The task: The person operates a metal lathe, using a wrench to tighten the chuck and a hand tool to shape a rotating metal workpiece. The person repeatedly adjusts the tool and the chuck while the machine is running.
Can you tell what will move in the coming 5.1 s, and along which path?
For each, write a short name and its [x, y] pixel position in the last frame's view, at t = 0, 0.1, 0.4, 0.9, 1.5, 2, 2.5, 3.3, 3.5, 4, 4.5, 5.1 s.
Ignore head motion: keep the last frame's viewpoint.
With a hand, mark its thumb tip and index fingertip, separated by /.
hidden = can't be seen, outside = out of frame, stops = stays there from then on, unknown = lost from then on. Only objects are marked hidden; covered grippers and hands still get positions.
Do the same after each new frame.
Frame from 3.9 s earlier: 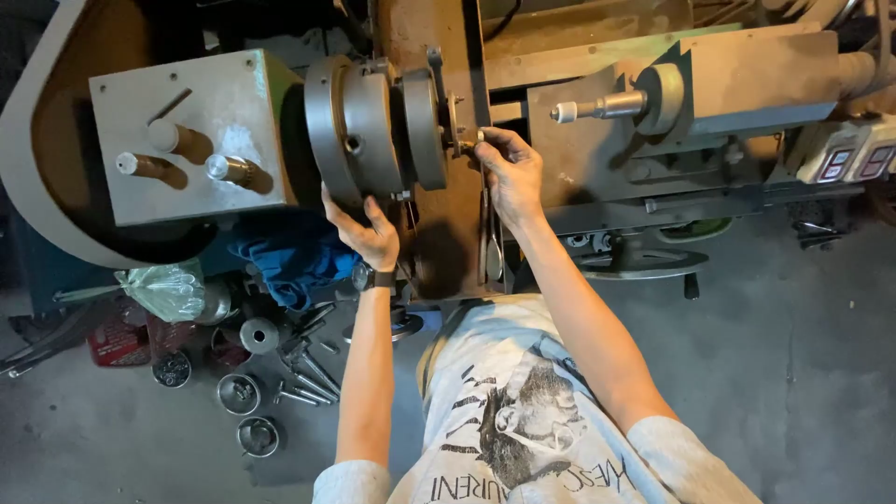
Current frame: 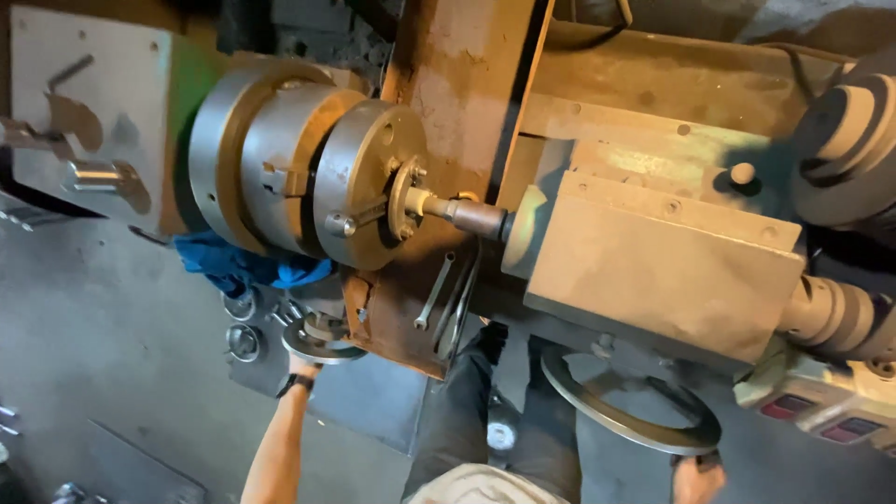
round steel lathe chuck: [301, 168] [301, 168] [301, 168] [301, 168] [301, 168] [328, 151] [303, 171] [303, 171] [301, 171] [296, 171] [284, 182] [284, 182]
small metal handwheel: [322, 343] [324, 340] [325, 340] [329, 342] [316, 366] [316, 366] [307, 360] [177, 487] [177, 487] [177, 487] [266, 393] [277, 411]
large spoked handwheel with handle: [630, 399] [631, 400] [637, 397] [640, 397] [636, 388] [628, 384] [616, 406] [607, 433] stops
long metal rod: [454, 302] [454, 302] [454, 302] [454, 302] [454, 302] [454, 302] [454, 302] [432, 321] [425, 327] [402, 347] [440, 368] [745, 267]
boxy grinding spindle carriage with motor: [658, 266] [663, 266] [664, 261] [652, 248] [641, 204] [661, 186] [678, 210] [609, 310] stops
left hand: [346, 350]/[348, 343] [360, 360]/[362, 350] [293, 353]/[296, 357] [305, 349]/[305, 357] [252, 240]/[241, 197] [244, 78]/[225, 78] [319, 345]/[278, 343] [169, 314]/[172, 280] unknown
right hand: [698, 442]/[693, 455] [686, 457]/[684, 465] [658, 450]/[649, 467] [638, 451]/[628, 458] [704, 421]/[720, 426] [710, 421]/[721, 422] [705, 438]/[755, 453] [435, 341]/[431, 336] [414, 346]/[407, 334] [388, 353]/[377, 349] [412, 373]/[413, 363] [692, 302]/[707, 253]

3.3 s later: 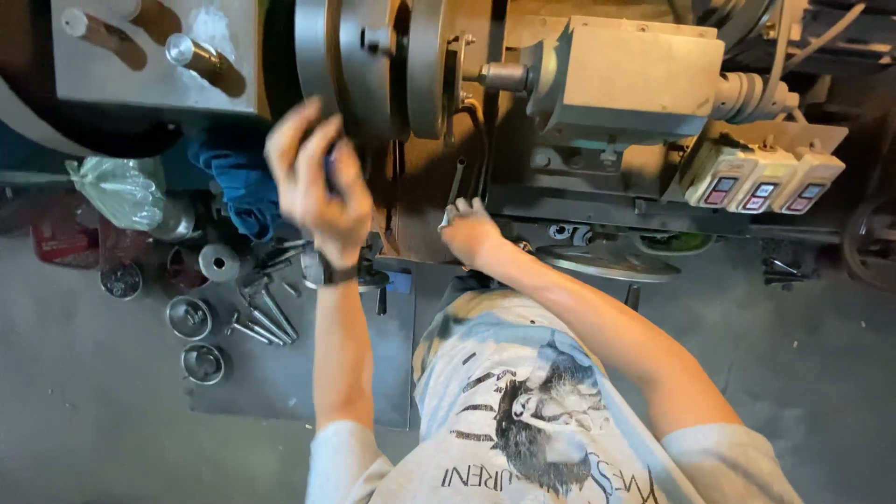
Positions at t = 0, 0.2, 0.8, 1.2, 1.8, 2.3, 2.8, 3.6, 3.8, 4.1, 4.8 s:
small metal handwheel: [364, 277] [364, 277] [364, 277] [342, 284] [360, 291] [360, 291] [345, 286] [358, 320] stops
long metal rod: [460, 214] [458, 216] [450, 222] [481, 234] [701, 36] [705, 45] [705, 47] [703, 44] [708, 44] [706, 46] [699, 42]
right hand: [457, 238]/[452, 237] [448, 235]/[440, 228] [444, 222]/[438, 217] [466, 236]/[465, 227] [696, 19]/[693, 6] [698, 36]/[701, 21] [702, 32]/[700, 19] stops

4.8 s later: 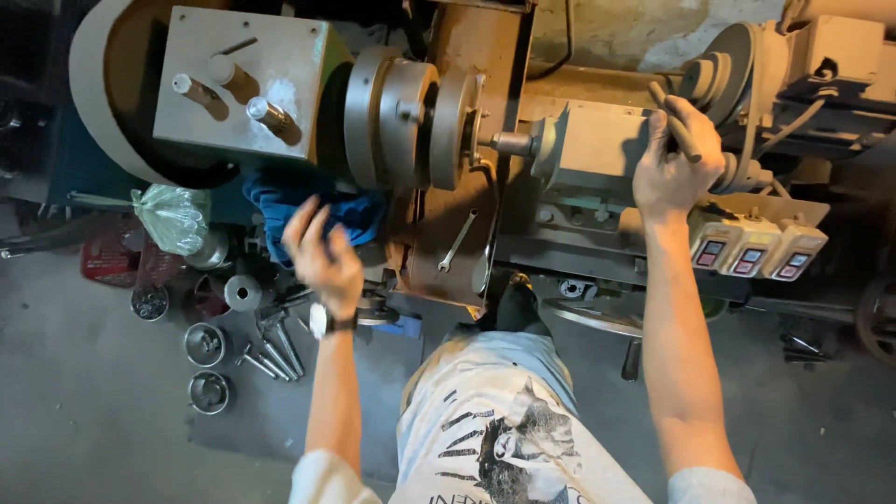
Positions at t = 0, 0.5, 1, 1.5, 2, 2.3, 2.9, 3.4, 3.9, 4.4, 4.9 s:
left hand: [336, 224]/[327, 206] [377, 85]/[351, 68] [361, 299]/[332, 303] [328, 220]/[320, 197] [378, 80]/[356, 64] [373, 251]/[365, 232] [266, 272]/[256, 262] [393, 48]/[370, 55] [349, 276]/[333, 269] [276, 271]/[273, 262] [401, 39]/[381, 50]

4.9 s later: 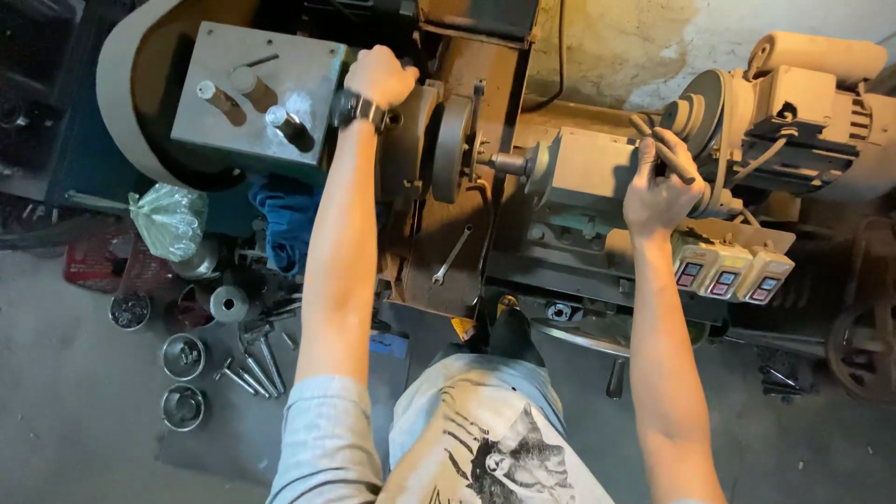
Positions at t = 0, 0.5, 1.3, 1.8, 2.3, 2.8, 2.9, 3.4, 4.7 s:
small metal handwheel: [377, 325] [377, 325] [377, 325] [377, 325] [377, 325] [359, 323] [359, 322] [366, 319] [366, 319]
long metal rod: [662, 148] [663, 147] [563, 59] [491, 70] [627, 87] [646, 91] [653, 90] [652, 92] [571, 75]
left hand: [412, 67]/[392, 76] [381, 254]/[374, 236] [405, 66]/[389, 78] [406, 63]/[379, 77] [384, 139]/[359, 119] [349, 308]/[328, 311] [340, 307]/[328, 304] [403, 111]/[394, 89] [406, 68]/[388, 80]
right hand: [651, 137]/[656, 130] [651, 137]/[651, 133] [555, 49]/[548, 53] [478, 60]/[483, 76] [630, 80]/[634, 79] [639, 100]/[629, 105] [642, 98]/[633, 111] [643, 97]/[633, 108] [579, 53]/[578, 68]

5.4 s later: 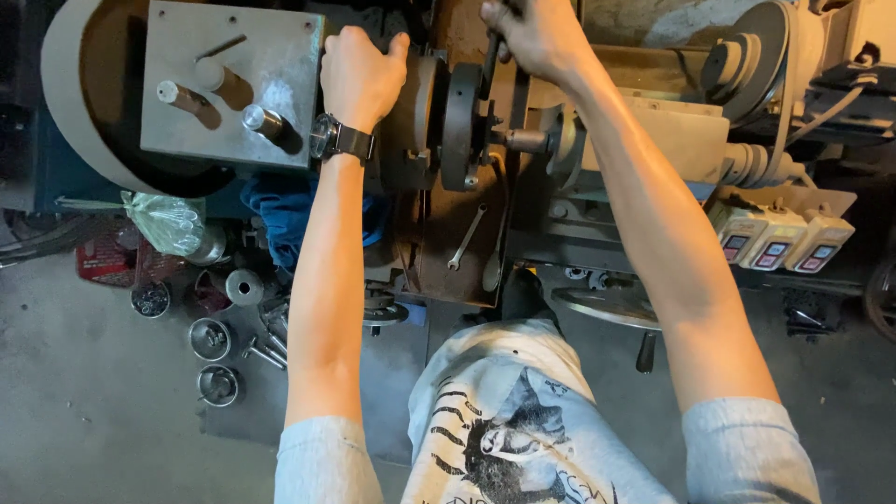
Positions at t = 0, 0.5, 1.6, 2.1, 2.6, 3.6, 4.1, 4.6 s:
long metal rod: [494, 42] hidden [690, 37] [683, 41] [687, 37] [687, 36] [529, 23] [501, 22]
left hand: [403, 36]/[368, 52] [386, 83]/[364, 70] [383, 216]/[362, 199] [331, 303]/[314, 302] [404, 41]/[384, 32] [382, 159]/[361, 139] [398, 37]/[368, 50] [401, 40]/[367, 46]

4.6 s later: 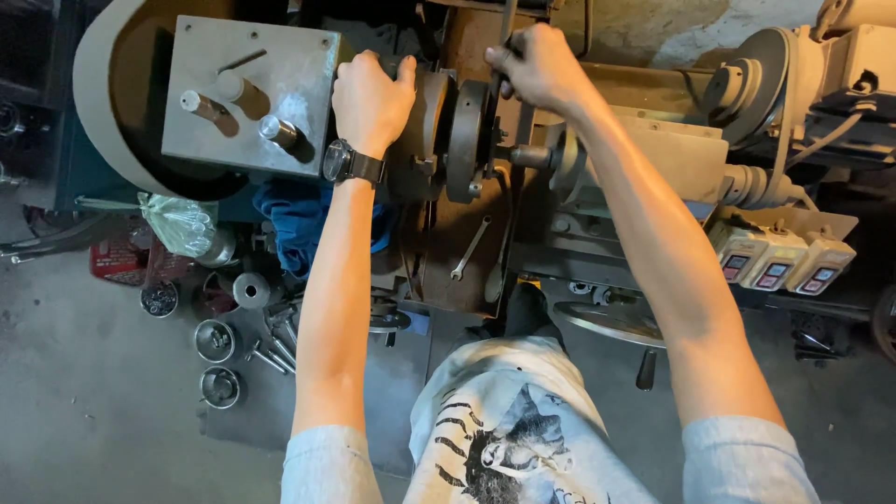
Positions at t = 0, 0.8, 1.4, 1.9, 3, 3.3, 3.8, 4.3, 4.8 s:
small metal handwheel: [381, 321] [381, 321] [381, 321] [377, 322] [378, 343] stops
long metal rod: [504, 45] [697, 68] [704, 70] [712, 61] [710, 68] [713, 67] [683, 44] [560, 26] [701, 77]
left hand: [408, 59]/[376, 63] [408, 233]/[386, 217] [390, 138]/[362, 115] [354, 308]/[336, 309] [392, 138]/[364, 111] [399, 222]/[372, 208] [406, 52]/[388, 64] [413, 54]/[383, 60] [397, 185]/[364, 162]
right hand: [495, 50]/[497, 55] [698, 63]/[683, 70] [706, 57]/[699, 71] [705, 61]/[692, 68] [715, 55]/[708, 75] [710, 56]/[704, 79] [678, 34]/[668, 38] [571, 19]/[565, 7] [698, 69]/[693, 77]

